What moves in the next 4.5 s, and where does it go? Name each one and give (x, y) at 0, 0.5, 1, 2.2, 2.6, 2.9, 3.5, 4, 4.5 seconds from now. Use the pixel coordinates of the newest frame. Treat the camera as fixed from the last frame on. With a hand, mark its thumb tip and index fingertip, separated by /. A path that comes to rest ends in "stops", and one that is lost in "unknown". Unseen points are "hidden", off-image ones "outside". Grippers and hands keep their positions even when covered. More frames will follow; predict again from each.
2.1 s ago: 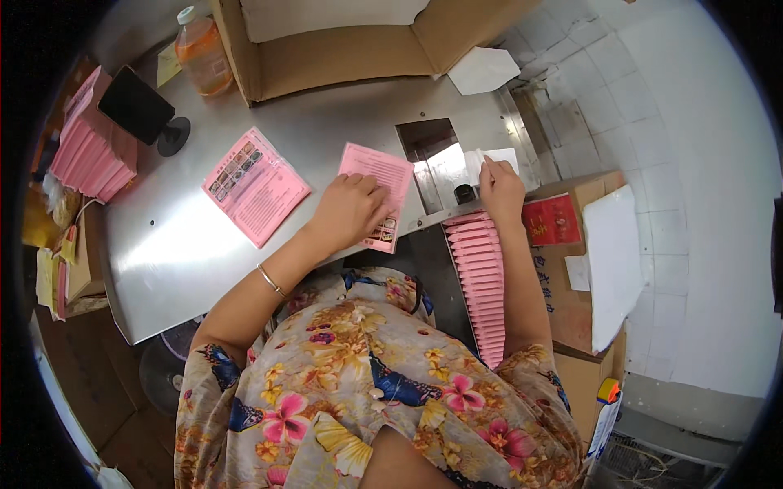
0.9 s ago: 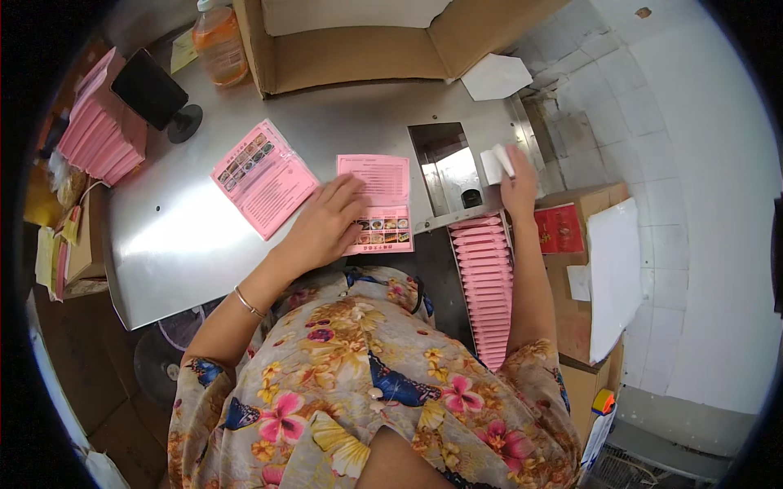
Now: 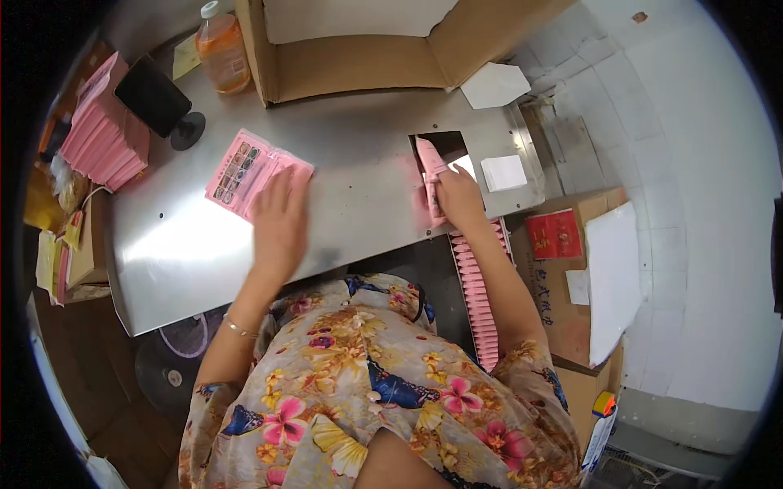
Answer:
pink printed tissue sleeve: (431, 181) (451, 178) hidden hidden hidden hidden hidden hidden hidden
pink printed tissue sleeve: (257, 178) (262, 180) (349, 189) (377, 181) (385, 198) (378, 213) (379, 212) (384, 188) (384, 188)
pink printed tissue sleeve: hidden hidden (291, 175) (291, 175) (289, 185) (269, 213) stops
small bunch of white tissues: (503, 172) (499, 169) (496, 173) (386, 168) hidden hidden hidden hidden hidden
small bunch of white tissues: hidden hidden hidden (498, 173) (484, 210) (482, 210) (436, 204) (419, 222) (413, 228)
left hand: (307, 214)/(312, 179) (250, 195)/(254, 171) (339, 214)/(345, 203) (371, 209)/(375, 175) (383, 217)/(382, 204) (374, 231)/(376, 214) (368, 235)/(377, 214) (395, 224)/(410, 203) (386, 239)/(392, 228)
right hand: (437, 182)/(429, 170) (493, 177)/(495, 163) (493, 179)/(496, 164) (419, 194)/(412, 174) (486, 227)/(482, 195) (483, 221)/(484, 197) (438, 214)/(435, 185) (412, 230)/(406, 211) (436, 187)/(428, 189)

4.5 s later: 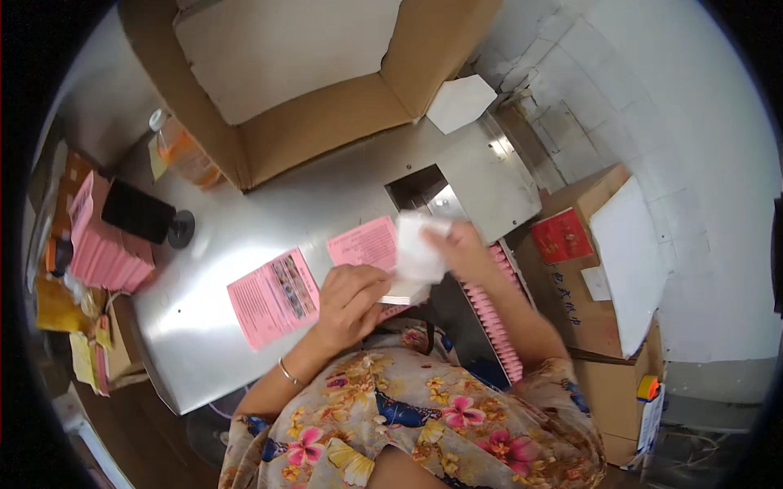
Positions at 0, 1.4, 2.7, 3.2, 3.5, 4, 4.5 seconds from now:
tall stack of white tissues: (461, 104) (485, 171) (491, 183) stops
small bunch of white tissues: (405, 289) (390, 267) (386, 307) (399, 303) (436, 237) (385, 278) (374, 249)
left hand: (387, 296)/(389, 286) (385, 281)/(377, 272) (345, 298)/(359, 266) (381, 303)/(396, 280) (363, 270)/(362, 252) (364, 286)/(361, 250) (381, 288)/(370, 242)
right hand: (427, 229)/(421, 231) (526, 179)/(506, 143) (373, 291)/(393, 289) (388, 279)/(392, 244) (432, 243)/(431, 233) (394, 283)/(373, 276) (378, 268)/(359, 252)

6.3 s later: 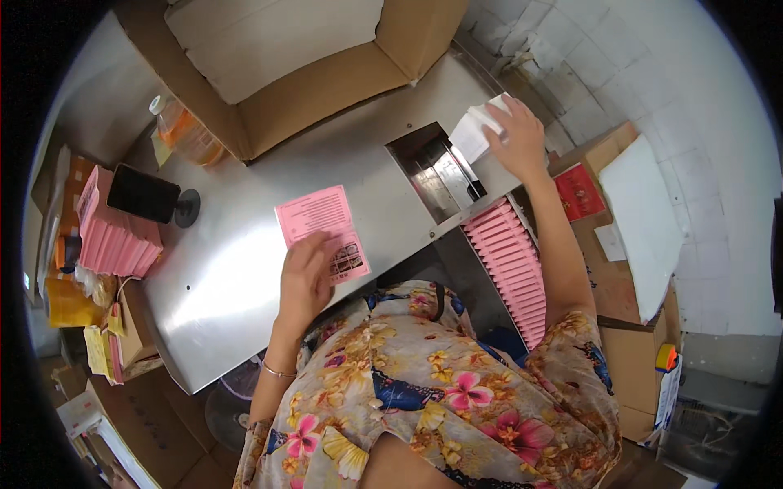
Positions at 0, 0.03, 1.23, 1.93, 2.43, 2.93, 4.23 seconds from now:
pink printed tissue sleeve: (323, 236) (323, 236) (340, 207) (332, 224) (357, 238) (353, 213) hidden
small bunch of white tissues: (488, 117) (493, 118) (338, 208) hidden hidden hidden hidden
small bunch of white tissues: hidden hidden hidden (486, 120) (421, 217) hidden hidden
left hand: (333, 267)/(343, 248) (324, 263)/(331, 243) (347, 232)/(339, 208) (347, 231)/(341, 232) (370, 250)/(370, 223) (383, 239)/(374, 187) (349, 250)/(338, 223)
right hand: (488, 121)/(488, 104) (493, 120)/(493, 101) (436, 164)/(424, 148) (493, 126)/(494, 107) (427, 214)/(414, 197) (384, 202)/(369, 192) (489, 137)/(486, 127)

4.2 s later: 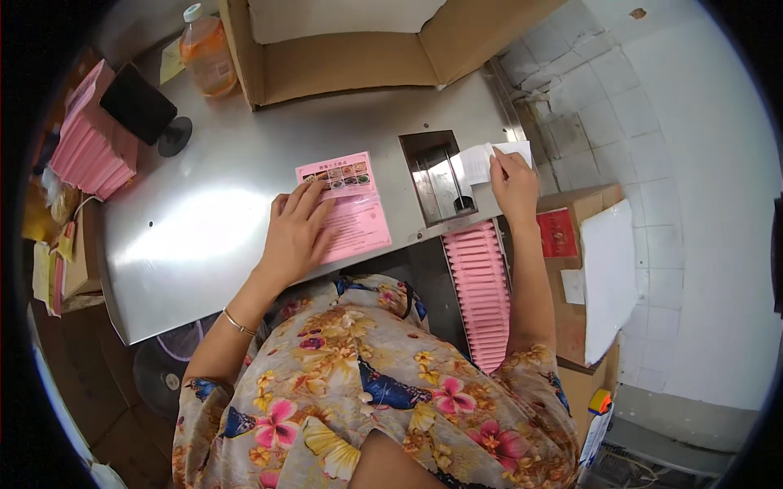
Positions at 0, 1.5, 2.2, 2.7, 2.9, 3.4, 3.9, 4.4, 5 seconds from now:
pink printed tissue sleeve: (344, 207) (330, 166) (341, 199) (342, 211) (341, 212) (343, 205) (372, 197) (409, 183) (432, 164)
small bunch of white tissues: hidden hidden hidden (486, 160) (490, 158) (515, 156) (383, 214) hidden hidden
left hand: (330, 229)/(327, 199) (350, 216)/(345, 164) (339, 209)/(342, 195) (334, 233)/(339, 215) (334, 234)/(339, 216) (330, 232)/(331, 198) (361, 229)/(367, 184) (354, 231)/(359, 188) (261, 224)/(256, 196)
right hand: (494, 160)/(493, 150) (362, 200)/(346, 183) (486, 164)/(489, 151) (485, 163)/(491, 150) (489, 161)/(493, 150) (503, 162)/(505, 141) (396, 220)/(373, 202) (411, 187)/(410, 176) (407, 208)/(401, 194)

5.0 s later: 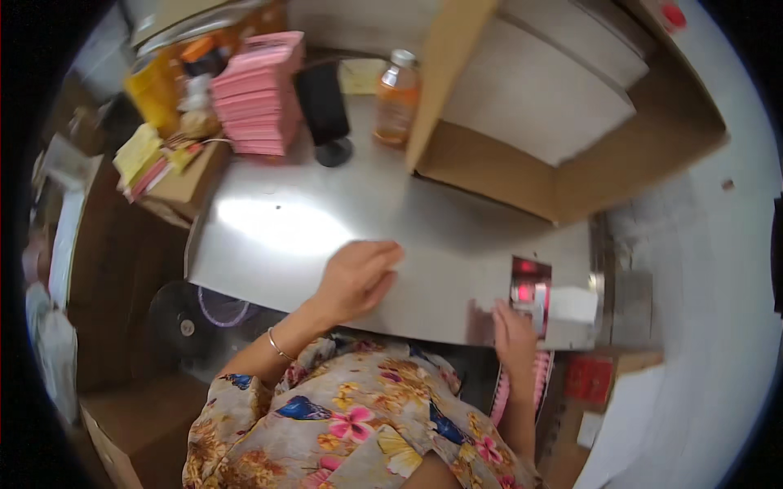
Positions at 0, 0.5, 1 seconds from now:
bundle of pink printed sleeves: (261, 59) (270, 54) (281, 52)
left hand: (384, 272)/(396, 250) (275, 41)/(251, 19) (297, 59)/(268, 37)
right hand: (494, 314)/(494, 301) (411, 303)/(403, 291) (414, 301)/(406, 291)

